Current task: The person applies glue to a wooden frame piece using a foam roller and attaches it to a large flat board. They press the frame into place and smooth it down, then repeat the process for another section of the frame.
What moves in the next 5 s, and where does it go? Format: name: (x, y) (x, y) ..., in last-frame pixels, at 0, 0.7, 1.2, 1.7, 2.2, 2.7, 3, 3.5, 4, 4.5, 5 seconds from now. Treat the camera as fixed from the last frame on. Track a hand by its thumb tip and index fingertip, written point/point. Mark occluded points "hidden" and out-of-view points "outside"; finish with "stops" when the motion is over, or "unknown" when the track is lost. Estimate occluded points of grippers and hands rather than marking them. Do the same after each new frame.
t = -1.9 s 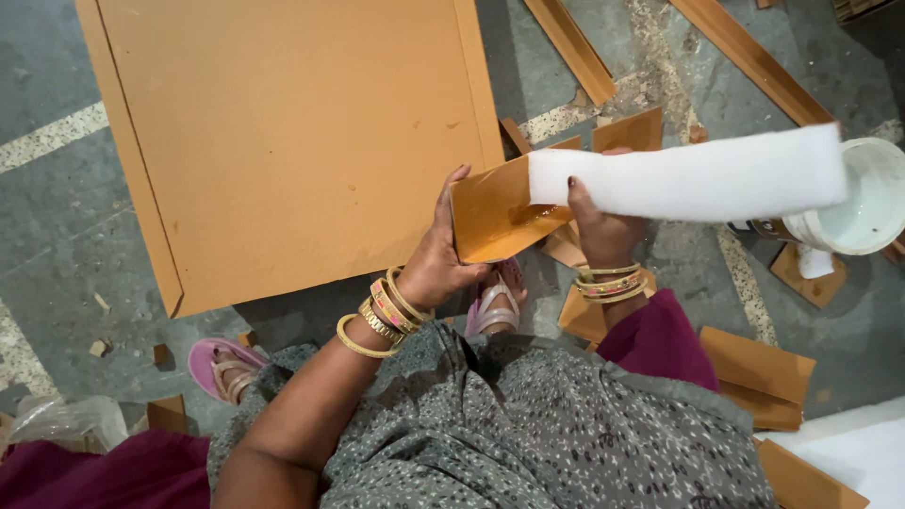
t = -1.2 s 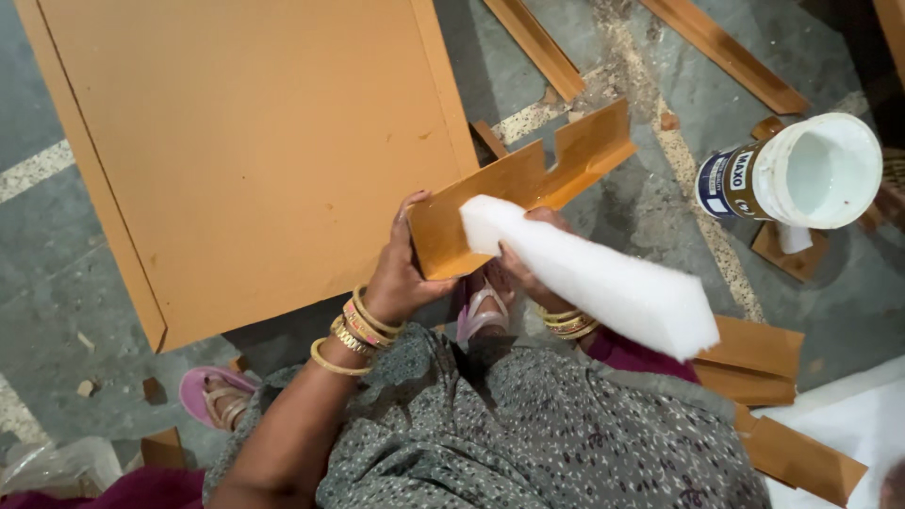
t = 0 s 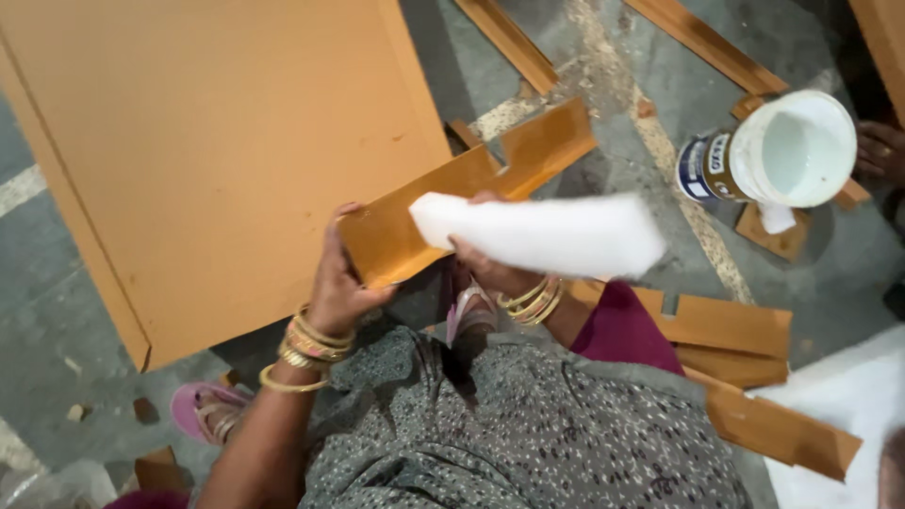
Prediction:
notched brown L-shaped edge piece: (474, 184) (460, 209) (472, 206) (472, 208) (473, 205) (466, 204) (472, 218) (486, 221) (479, 226) (468, 214) (456, 212)
white foam strip: (540, 233) (644, 137) (610, 157) (648, 90) (672, 83) (661, 80) (669, 131) (662, 174) (650, 207) (619, 228) (610, 282)
left hand: (401, 285)/(363, 206) (374, 302)/(334, 220) (386, 301)/(344, 217) (384, 303)/(344, 217) (383, 302)/(343, 220) (372, 305)/(335, 225) (386, 307)/(349, 220) (413, 312)/(387, 217) (411, 309)/(383, 213) (414, 310)/(379, 211) (422, 306)/(386, 207)
right hand: (456, 238)/(477, 202) (588, 147)/(607, 138) (536, 170)/(557, 141) (593, 122)/(606, 112) (616, 122)/(633, 112) (603, 115)/(619, 100) (603, 156)/(622, 135) (581, 194)/(598, 163) (558, 220)/(573, 187) (524, 259)/(532, 218) (503, 301)/(452, 272)

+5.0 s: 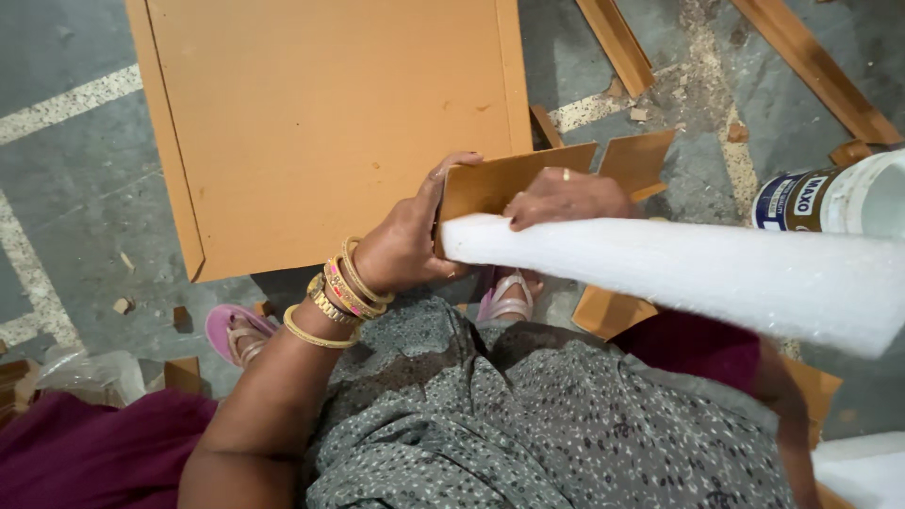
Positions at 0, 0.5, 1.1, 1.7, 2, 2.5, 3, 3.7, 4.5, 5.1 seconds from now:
notched brown L-shaped edge piece: (530, 174) (535, 175) (545, 183) (533, 186) (541, 194) (542, 192) (537, 182) stops
white foam strip: (679, 269) (667, 257) (691, 234) (695, 112) (560, 99) (699, 104) (780, 112) (734, 170) (748, 103) (755, 142)
left hand: (473, 263)/(464, 154) (446, 259)/(449, 153) (440, 264)/(436, 155) (446, 270)/(444, 160) (455, 272)/(454, 160) (439, 266)/(436, 164) (424, 261)/(417, 160) (440, 253)/(421, 154) (451, 260)/(432, 163) (452, 253)/(443, 158)
right hand: (561, 269)/(514, 232) (559, 251)/(528, 214) (627, 225)/(626, 214) (609, 212)/(608, 181) (562, 204)/(565, 150) (663, 160)/(685, 127) (691, 146)/(714, 130) (665, 181)/(680, 158) (658, 125)/(676, 115) (653, 160)/(681, 133)

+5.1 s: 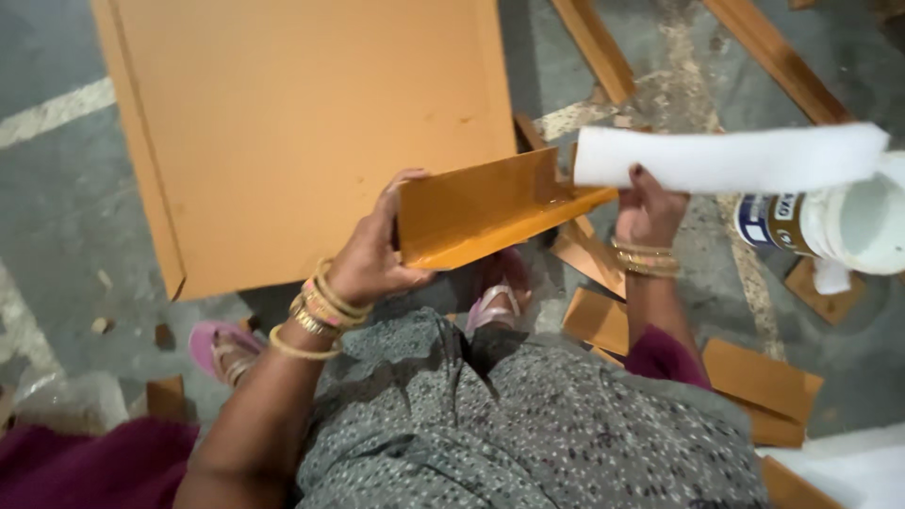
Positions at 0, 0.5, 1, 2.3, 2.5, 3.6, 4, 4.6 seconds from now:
notched brown L-shaped edge piece: (516, 198) (508, 185) (517, 196) (519, 198) (532, 183) (524, 193) (529, 206) (528, 201)
white foam strip: (731, 158) (646, 249) (632, 310) (637, 258) (645, 263) (549, 321) (648, 256) (655, 251)
left hand: (434, 268)/(424, 175) (450, 279)/(426, 173) (452, 281)/(433, 176) (455, 276)/(434, 174) (453, 282)/(435, 184) (431, 281)/(411, 190) (429, 287)/(416, 202) (426, 280)/(412, 189)
right hand: (633, 174)/(660, 148) (535, 241)/(535, 214) (518, 297)/(482, 270) (513, 218)/(540, 186) (513, 243)/(532, 213) (570, 240)/(591, 226) (588, 219)/(610, 210) (581, 221)/(604, 207)

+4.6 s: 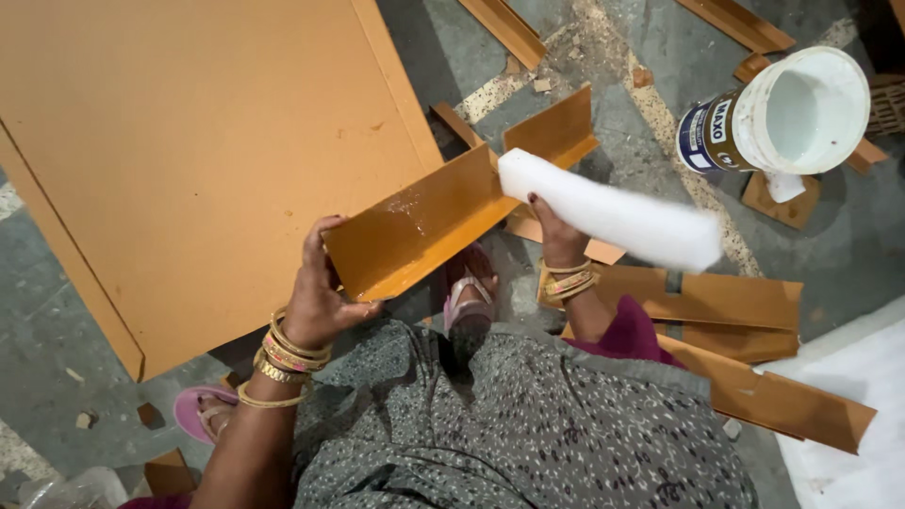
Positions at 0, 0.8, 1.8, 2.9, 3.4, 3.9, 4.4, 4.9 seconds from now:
notched brown L-shaped edge piece: (464, 201) (472, 211) (506, 217) (506, 209) (503, 213) (502, 206) (429, 194) (255, 225)
white foam strip: (611, 212) (650, 185) (687, 183) (735, 152) (664, 94) (696, 99) (735, 224) (617, 236)
left hand: (385, 303)/(343, 220) (430, 302)/(372, 208) (474, 318)/(441, 207) (413, 305)/(406, 230) (421, 311)/(413, 239) (414, 307)/(387, 218) (369, 294)/(305, 206) (200, 365)/(34, 277)
right hand: (533, 199)/(551, 180) (562, 173)/(587, 158) (599, 200)/(615, 175) (650, 153)/(668, 147) (588, 162)/(593, 151) (626, 161)/(642, 147) (705, 208)/(689, 204) (363, 251)/(288, 129)

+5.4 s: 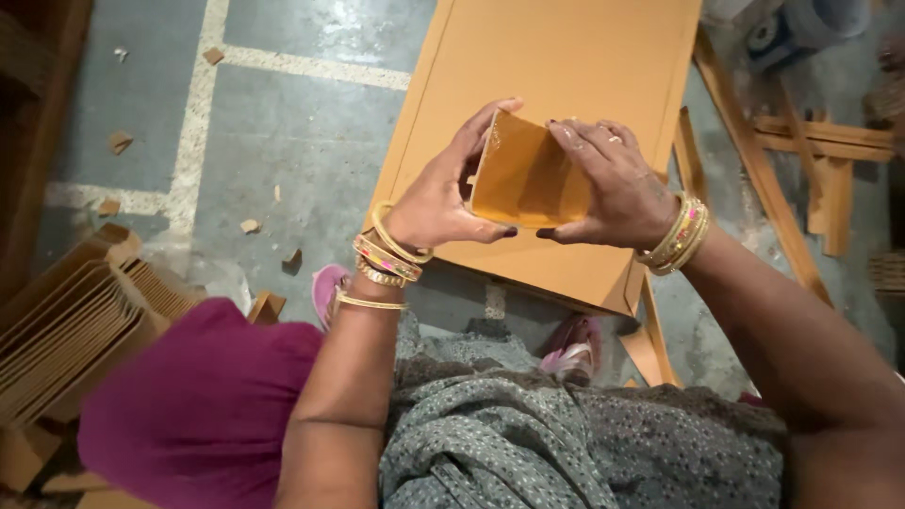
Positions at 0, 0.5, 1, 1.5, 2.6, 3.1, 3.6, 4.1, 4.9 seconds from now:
notched brown L-shaped edge piece: (544, 177) (513, 134) (507, 159) (523, 196) (523, 215) (519, 198) (534, 173) (523, 212) (527, 211)
left hand: (510, 234)/(505, 104) (419, 115)/(445, 56) (352, 149)/(400, 102) (380, 195)/(403, 178) (441, 194)/(413, 158) (440, 167)/(415, 131) (452, 157)/(435, 117) (482, 180)/(475, 147) (485, 191)/(478, 158)
right hand: (551, 237)/(556, 121) (468, 141)/(495, 79) (419, 138)/(446, 125) (413, 178)/(441, 169) (418, 196)/(424, 194) (498, 178)/(511, 155) (497, 155)/(511, 126) (546, 93)/(543, 77) (547, 189)/(568, 159)

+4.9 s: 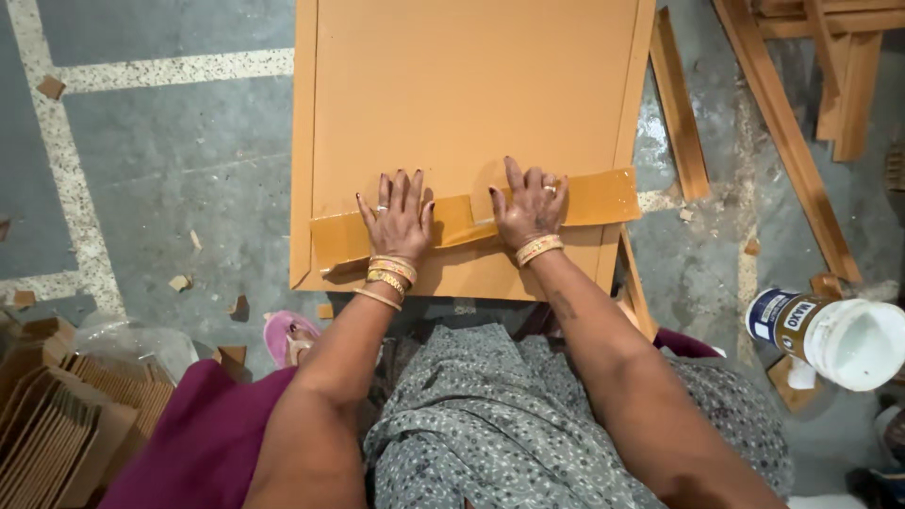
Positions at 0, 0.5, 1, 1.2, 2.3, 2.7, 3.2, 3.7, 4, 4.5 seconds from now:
notched brown L-shaped edge piece: (477, 221) (470, 214) (472, 222) (468, 222) (481, 223) (479, 214) (468, 213) (461, 214) stops
small beige scrap chip: (686, 215) (686, 215) (686, 215) (686, 215) (689, 215) (680, 204) (582, 222) (521, 230) (489, 233) (462, 238)
left hand: (430, 206)/(417, 172) (425, 195)/(411, 162) (423, 209)/(410, 174) (424, 204)/(409, 172) (427, 204)/(413, 171) (431, 194)/(414, 162) (435, 195)/(419, 160) (431, 193)/(415, 158) (430, 192)/(414, 157) (423, 192)/(406, 156)
right hand: (494, 194)/(511, 159) (546, 183)/(560, 149) (551, 182)/(582, 143) (555, 177)/(584, 142) (689, 217)/(689, 218) (674, 207)/(684, 202) (584, 218)/(586, 216) (525, 223)/(530, 231) (492, 227)/(497, 236) (463, 232)/(470, 240)

